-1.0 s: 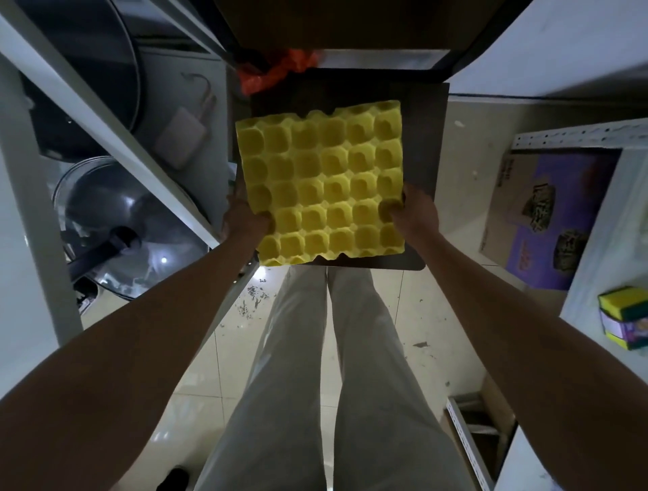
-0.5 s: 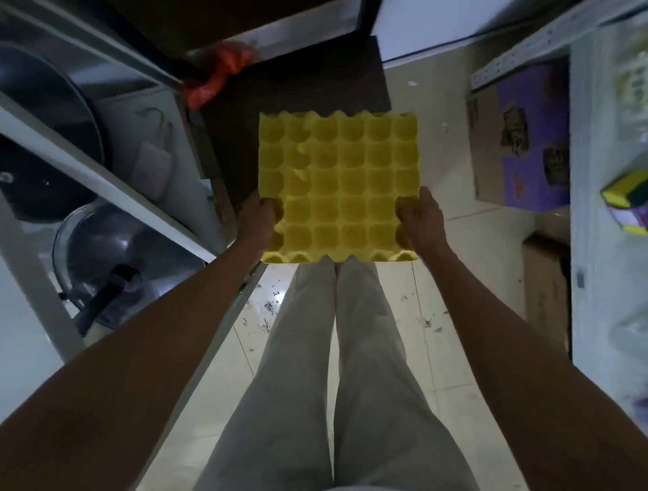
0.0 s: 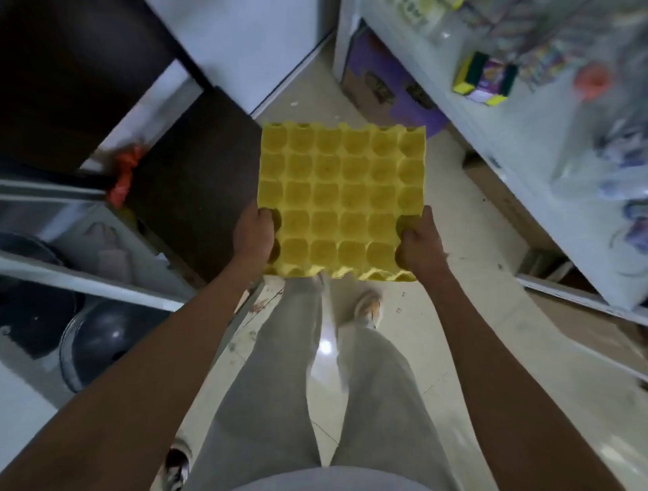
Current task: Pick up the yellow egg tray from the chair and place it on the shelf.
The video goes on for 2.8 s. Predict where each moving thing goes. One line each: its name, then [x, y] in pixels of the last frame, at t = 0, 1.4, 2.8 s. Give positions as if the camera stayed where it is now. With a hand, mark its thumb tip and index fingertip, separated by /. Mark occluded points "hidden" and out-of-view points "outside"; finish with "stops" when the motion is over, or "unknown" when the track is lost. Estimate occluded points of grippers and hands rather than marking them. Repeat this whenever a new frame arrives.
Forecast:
yellow egg tray: [341, 200] outside outside
left hand: [266, 211]/[275, 210] outside outside
right hand: [412, 232]/[413, 218] outside outside

